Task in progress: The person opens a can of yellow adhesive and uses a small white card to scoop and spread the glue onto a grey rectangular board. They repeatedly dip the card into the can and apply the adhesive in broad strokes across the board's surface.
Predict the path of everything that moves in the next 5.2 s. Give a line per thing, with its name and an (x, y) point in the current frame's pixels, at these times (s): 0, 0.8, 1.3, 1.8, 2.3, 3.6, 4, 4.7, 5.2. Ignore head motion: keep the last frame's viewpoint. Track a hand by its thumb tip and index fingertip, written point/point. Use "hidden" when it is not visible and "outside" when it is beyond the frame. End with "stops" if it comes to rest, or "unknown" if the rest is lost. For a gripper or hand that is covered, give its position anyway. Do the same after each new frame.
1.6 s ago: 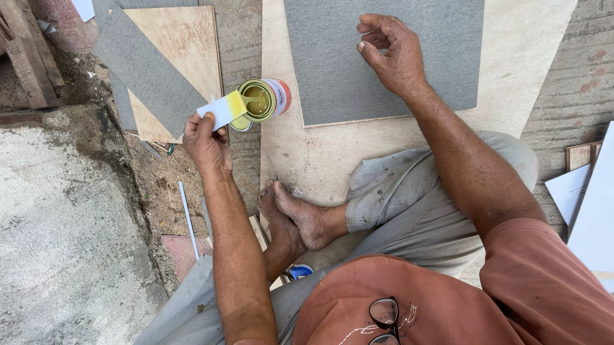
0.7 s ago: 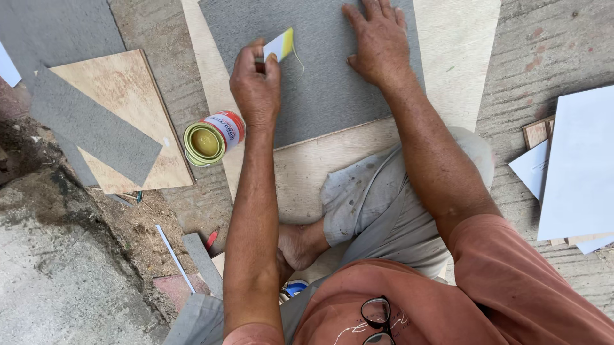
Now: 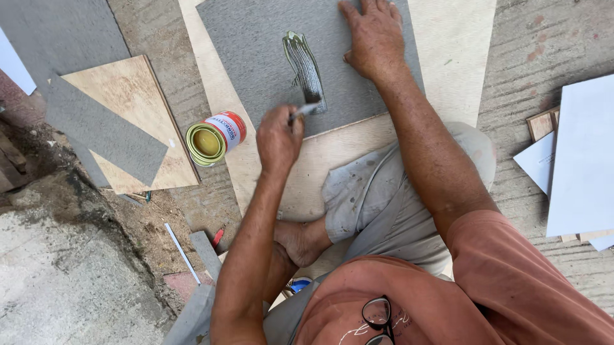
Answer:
small white spreader card: (306, 109) (270, 55) (215, 30) (169, 0) (232, 49) (211, 43) (232, 87) (231, 65) (269, 45)
left hand: (302, 117)/(296, 119) (255, 52)/(246, 44) (211, 34)/(200, 28) (188, 11)/(178, 10) (209, 45)/(199, 47) (205, 55)/(207, 57) (228, 91)/(233, 92) (222, 72)/(208, 69) (258, 50)/(240, 47)
right hand: (347, 57)/(344, 3) (348, 69)/(347, 10) (347, 69)/(347, 13) (348, 69)/(349, 11) (349, 69)/(348, 12) (347, 67)/(348, 9) stops

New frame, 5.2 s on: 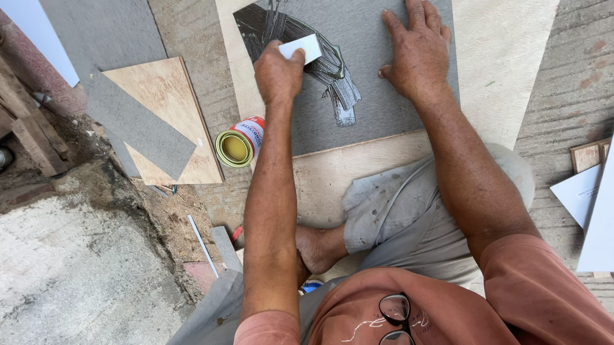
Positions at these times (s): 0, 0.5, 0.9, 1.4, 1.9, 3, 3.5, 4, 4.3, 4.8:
small white spreader card: (301, 50) (258, 89) (278, 78) (229, 78) (343, 100) (266, 99) (221, 155) (188, 121) (159, 125) (317, 23)
red and white adhesive can: (241, 142) (241, 142) (241, 142) (241, 142) (241, 142) (241, 142) (240, 141) (197, 122) (200, 115) (200, 115)
left hand: (290, 56)/(272, 51) (253, 94)/(241, 89) (272, 84)/(255, 77) (246, 78)/(236, 74) (334, 109)/(336, 107) (258, 114)/(256, 108) (216, 163)/(220, 153) (185, 131)/(191, 123) (168, 130)/(171, 126) (312, 38)/(315, 29)
right hand: (380, 73)/(388, 15) (378, 72)/(387, 14) (378, 73)/(387, 15) (377, 75)/(386, 15) (378, 76)/(386, 13) (378, 71)/(387, 10) (298, 135)/(277, 85) (222, 135)/(202, 73) (245, 129)/(219, 83) (405, 65)/(405, 14)

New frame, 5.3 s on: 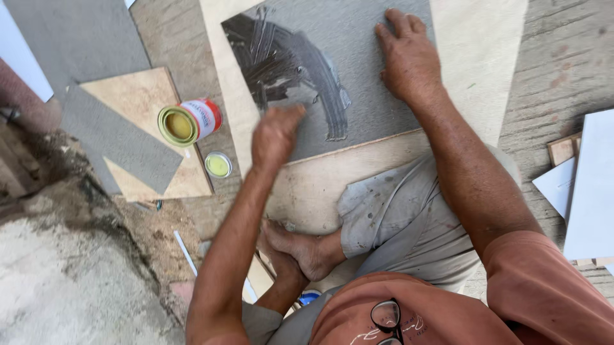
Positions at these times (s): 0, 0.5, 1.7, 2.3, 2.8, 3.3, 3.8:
small white spreader card: (302, 108) (285, 141) (290, 165) (301, 165) (257, 59) (260, 72) (299, 154)
left hand: (291, 115)/(301, 109) (278, 141)/(287, 136) (284, 166)/(294, 159) (299, 162)/(306, 156) (256, 69)/(257, 63) (255, 73)/(259, 69) (289, 156)/(298, 149)

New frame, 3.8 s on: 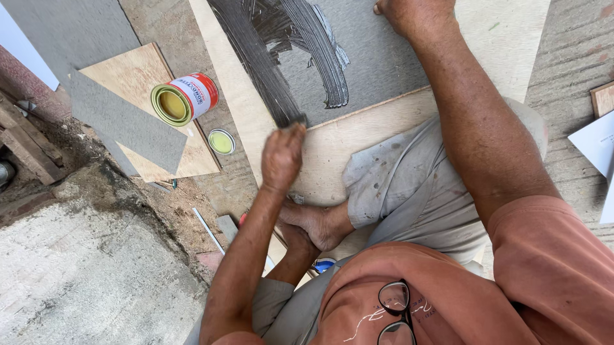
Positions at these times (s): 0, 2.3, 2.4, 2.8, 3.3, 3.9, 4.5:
small white spreader card: (301, 122) (305, 145) (274, 131) (159, 110) (170, 103) (157, 113) (109, 124)
left hand: (291, 125)/(300, 116) (292, 139)/(300, 131) (266, 135)/(270, 128) (153, 107)/(149, 105) (162, 98)/(162, 97) (145, 113)/(148, 108) (103, 117)/(102, 111)

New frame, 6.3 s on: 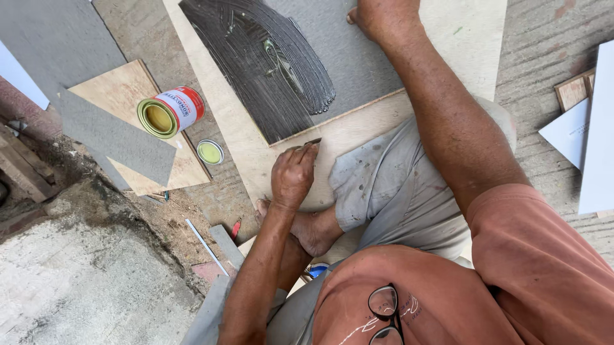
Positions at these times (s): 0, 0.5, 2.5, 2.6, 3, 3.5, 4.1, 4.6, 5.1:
small white spreader card: (313, 143) (273, 130) hidden hidden (190, 19) outside outside outside outside
left hand: (303, 133)/(307, 126) (271, 140)/(271, 136) unknown
right hand: (350, 16)/(365, 3) (349, 17)/(366, 6) (346, 3)/outside (347, 10)/outside (360, 1)/outside (341, 17)/outside (346, 19)/outside stops

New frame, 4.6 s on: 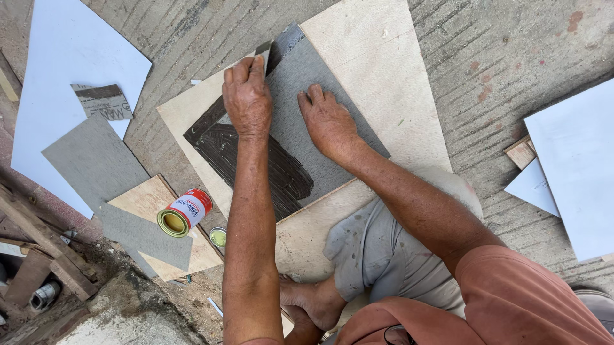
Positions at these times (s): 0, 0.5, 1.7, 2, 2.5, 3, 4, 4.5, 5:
small white spreader card: (263, 55) (256, 59) (212, 127) (195, 148) (268, 70) (281, 44) (341, 94) (204, 129) (220, 184)
left hand: (258, 75)/(257, 59) (256, 71)/(254, 54) (211, 132)/(200, 123) (195, 151)/(184, 148) (268, 71)/(252, 60) (274, 49)/(265, 29) (322, 91)/(328, 92) (203, 132)/(203, 130) (232, 190)/(227, 183)
right hand: (318, 119)/(304, 93) (317, 120)/(305, 94) (310, 150)/(303, 106) (312, 152)/(305, 108) (313, 146)/(305, 115) (305, 171)/(298, 130) (299, 160)/(301, 133) (308, 158)/(304, 124) (314, 145)/(307, 121)

